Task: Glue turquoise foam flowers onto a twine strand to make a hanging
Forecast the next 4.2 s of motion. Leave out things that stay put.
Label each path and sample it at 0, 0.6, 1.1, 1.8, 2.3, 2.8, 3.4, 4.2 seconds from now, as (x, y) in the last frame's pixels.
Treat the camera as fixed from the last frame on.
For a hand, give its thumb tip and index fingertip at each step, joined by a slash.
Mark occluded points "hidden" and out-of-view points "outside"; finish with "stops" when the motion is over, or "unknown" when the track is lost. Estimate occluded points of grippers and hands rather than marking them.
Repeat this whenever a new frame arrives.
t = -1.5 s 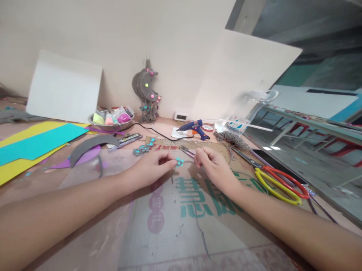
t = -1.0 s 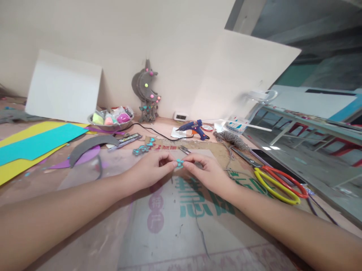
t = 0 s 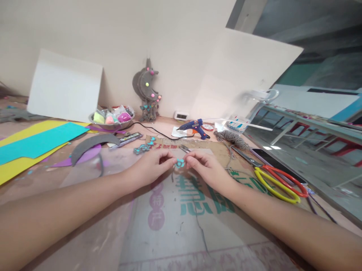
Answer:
left hand: (177, 160)/(173, 169) (175, 166)/(176, 171) (171, 166)/(176, 171) (172, 165)/(175, 169) (174, 165)/(175, 169) (172, 163)/(176, 165) (173, 161)/(176, 164) (172, 166)/(176, 168)

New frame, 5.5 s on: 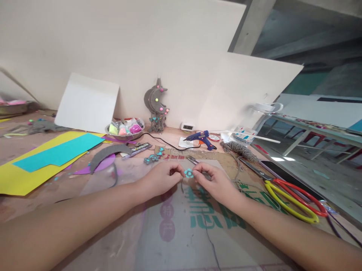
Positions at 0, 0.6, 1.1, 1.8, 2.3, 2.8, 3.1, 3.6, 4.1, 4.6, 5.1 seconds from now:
turquoise foam flower: (189, 174) (189, 169) (188, 170) (183, 165) (184, 164) (183, 164) (184, 165) (184, 165) (185, 167) (182, 165) (180, 163)
blue hot glue gun: (201, 137) (201, 137) (201, 137) (201, 137) (201, 137) (201, 136) (204, 136) (209, 147) (203, 158) (222, 161) (216, 169)
left hand: (178, 176)/(184, 179) (184, 172)/(184, 178) (185, 169)/(183, 176) (184, 165)/(179, 168) (184, 166)/(178, 169) (184, 166)/(177, 169) (183, 167)/(177, 171) (183, 167)/(178, 170) (185, 170)/(180, 174) (184, 166)/(177, 168) (181, 165)/(175, 166)
right hand: (193, 172)/(195, 178) (195, 168)/(197, 176) (195, 168)/(197, 179) (186, 187)/(184, 190) (207, 155)/(206, 152) (202, 144)/(204, 138) (202, 143)/(205, 143) (197, 154)/(196, 152) (190, 165)/(190, 166) (213, 164)/(209, 173) (207, 175)/(205, 177)

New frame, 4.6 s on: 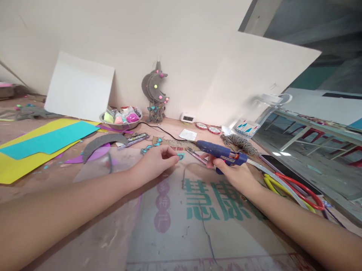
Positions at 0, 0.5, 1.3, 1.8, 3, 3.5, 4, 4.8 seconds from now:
blue hot glue gun: (223, 154) (217, 161) stops
right hand: (213, 156)/(209, 165) (207, 167)/(204, 169) (205, 169)/(206, 169) (205, 168)/(206, 167) stops

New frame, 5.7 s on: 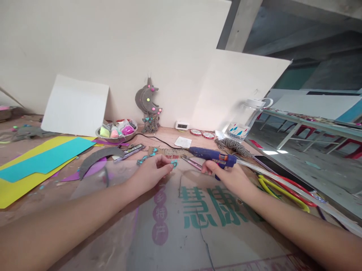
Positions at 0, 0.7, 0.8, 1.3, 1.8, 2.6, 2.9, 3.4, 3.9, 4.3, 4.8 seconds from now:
blue hot glue gun: (215, 157) (196, 136) stops
short twine strand: (184, 172) (184, 172) (184, 172) (184, 172) (177, 177) (178, 177) (177, 177) (180, 175) stops
right hand: (207, 160)/(204, 170) (192, 140)/(196, 141) (193, 141)/(197, 141) (205, 159)/(201, 153) (186, 181)/(185, 185) (194, 161)/(195, 160) (180, 185)/(183, 179) (187, 173)/(185, 178) (185, 173)/(180, 161) (187, 171)/(186, 175) (177, 181)/(176, 185)

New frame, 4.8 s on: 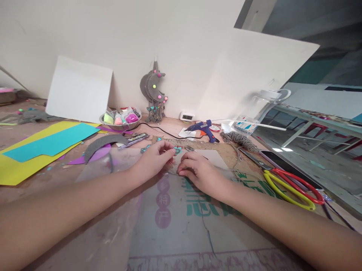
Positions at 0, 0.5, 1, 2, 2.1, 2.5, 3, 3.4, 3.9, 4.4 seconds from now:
turquoise foam flower: (177, 151) (179, 155) (179, 155) (185, 163) (182, 159) (182, 159) (181, 162) stops
left hand: (178, 150)/(175, 153) (181, 156)/(181, 154) (181, 155)/(177, 158) (189, 161)/(185, 165) (185, 157)/(181, 161) (183, 157)/(178, 162) (181, 163)/(181, 160) (181, 163)/(181, 166) (181, 163)/(182, 159) (181, 164)/(184, 166)
right hand: (181, 170)/(179, 175) (192, 164)/(185, 159) (192, 162)/(195, 165) (191, 163)/(187, 163) (193, 161)/(189, 163) (193, 161)/(191, 162) (191, 164)/(190, 165) stops

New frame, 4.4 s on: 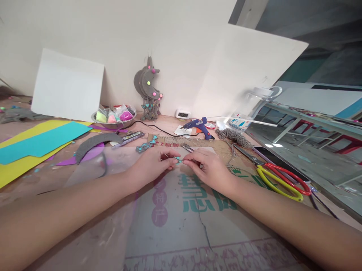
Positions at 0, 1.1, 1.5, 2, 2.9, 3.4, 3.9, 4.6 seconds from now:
right hand: (187, 162)/(185, 163) (184, 163)/(181, 155) (185, 159)/(187, 166) (184, 161)/(186, 167) (190, 149)/(180, 153) (187, 153)/(182, 147) (189, 149)/(177, 152) (185, 152)/(179, 156)

